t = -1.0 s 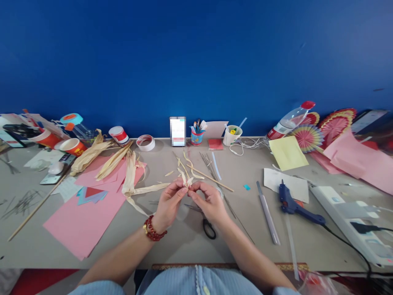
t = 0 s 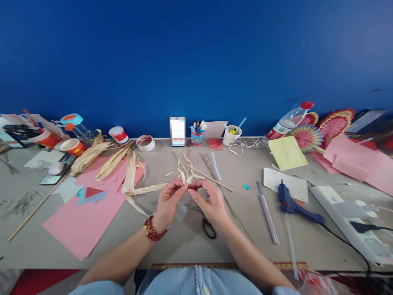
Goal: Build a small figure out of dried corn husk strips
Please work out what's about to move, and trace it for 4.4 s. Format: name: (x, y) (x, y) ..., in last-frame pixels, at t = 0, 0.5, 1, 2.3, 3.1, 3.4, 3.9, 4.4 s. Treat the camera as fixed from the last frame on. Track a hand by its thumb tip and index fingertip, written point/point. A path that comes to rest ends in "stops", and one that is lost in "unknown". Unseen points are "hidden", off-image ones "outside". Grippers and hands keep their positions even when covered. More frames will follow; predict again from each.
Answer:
small corn husk flower figure: (187, 181) (189, 182) (179, 177) (184, 182) (186, 185) (185, 184) (181, 180) (181, 191)
left hand: (185, 188)/(184, 187) (187, 189)/(186, 190) (178, 184)/(177, 185) (183, 188)/(181, 187) (186, 191)/(187, 191) (184, 189)/(184, 190) (181, 186)/(181, 187) (180, 194)/(181, 196)
right hand: (192, 190)/(191, 190) (195, 189)/(193, 193) (216, 175)/(213, 173) (191, 195)/(189, 194) (191, 194)/(191, 196) (190, 195)/(189, 197) (204, 187)/(198, 179) (197, 191)/(191, 190)

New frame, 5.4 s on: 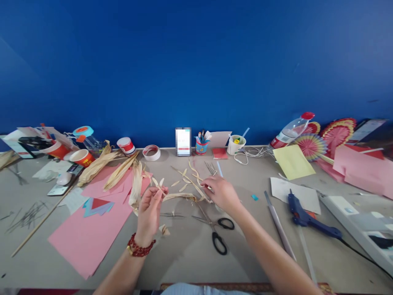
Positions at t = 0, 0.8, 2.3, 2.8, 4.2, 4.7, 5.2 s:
small corn husk flower figure: (159, 185) (160, 188) (196, 199) stops
small corn husk petal: (175, 184) (176, 183) (207, 209) (207, 200) (200, 201) stops
left hand: (161, 192)/(160, 192) (160, 195)/(160, 195) (194, 204)/(194, 206) stops
right hand: (204, 187)/(201, 188) (180, 180)/(179, 182) (211, 198)/(210, 206) (207, 204)/(209, 204) (201, 206)/(201, 204) (203, 202)/(203, 209) (203, 205)/(200, 208)

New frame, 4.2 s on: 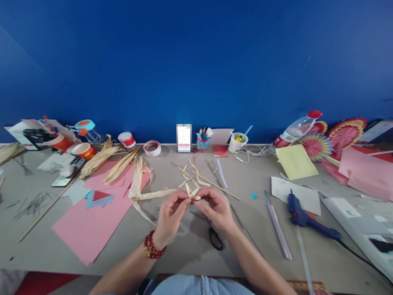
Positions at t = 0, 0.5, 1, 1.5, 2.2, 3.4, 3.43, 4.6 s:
small corn husk petal: (197, 197) (198, 197) (197, 200) hidden hidden (197, 202) (198, 202) (200, 209)

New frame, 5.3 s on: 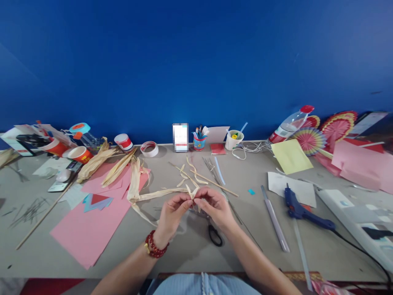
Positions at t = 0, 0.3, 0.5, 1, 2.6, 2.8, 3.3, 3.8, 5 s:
blue hot glue gun: (297, 209) (297, 209) (297, 209) (297, 209) hidden (243, 230) (223, 231) (220, 230) (235, 232)

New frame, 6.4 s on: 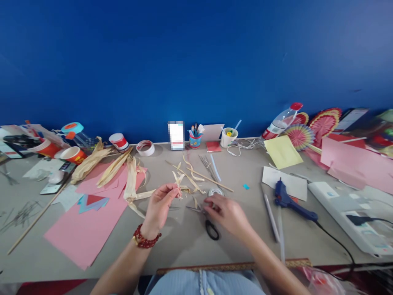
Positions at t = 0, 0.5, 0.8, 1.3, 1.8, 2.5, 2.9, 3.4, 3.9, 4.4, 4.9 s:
small corn husk flower figure: (178, 182) (181, 183) (181, 183) (186, 188) (187, 188) (187, 189) (187, 189) (187, 188) (187, 197) (188, 207) (189, 208)
small corn husk petal: (196, 202) (196, 200) (196, 198) (196, 195) (190, 191) (189, 191) (189, 194) (190, 199) (190, 204) (190, 216) (191, 216)
left hand: (177, 189)/(177, 190) (179, 190)/(180, 191) (180, 190)/(180, 192) (184, 193)/(184, 195) (185, 194)/(185, 196) (186, 196)/(185, 196) (186, 196)/(185, 198) (185, 197)/(185, 197) (186, 202)/(186, 204) (187, 207)/(189, 213) (187, 209)/(188, 214)
right hand: (210, 205)/(207, 204) (198, 201)/(198, 201) (198, 200)/(197, 202) (202, 195)/(203, 197) (195, 189)/(194, 190) (193, 190)/(194, 190) (191, 192)/(194, 190) (191, 194)/(194, 194) (190, 201)/(190, 200) (191, 210)/(190, 208) (191, 212)/(191, 208)

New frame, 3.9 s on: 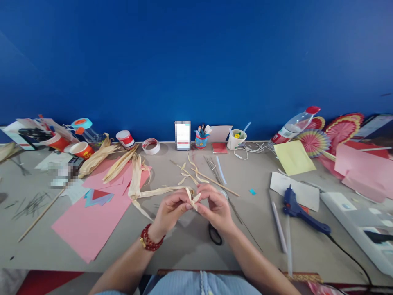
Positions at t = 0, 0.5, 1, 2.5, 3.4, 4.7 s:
small corn husk flower figure: (192, 200) (193, 210) (194, 212) (191, 194) (193, 198) (188, 194)
small corn husk petal: (195, 206) (195, 219) (196, 220) (195, 197) (196, 203) (190, 200)
left hand: (191, 204)/(191, 206) (192, 210)/(194, 217) (192, 212)/(193, 217) (188, 200)/(189, 203) (190, 203)/(192, 205) (186, 199)/(185, 196)
right hand: (195, 205)/(195, 203) (196, 214)/(195, 212) (196, 216)/(196, 212) (195, 200)/(196, 201) (197, 203)/(197, 200) (192, 201)/(192, 203)

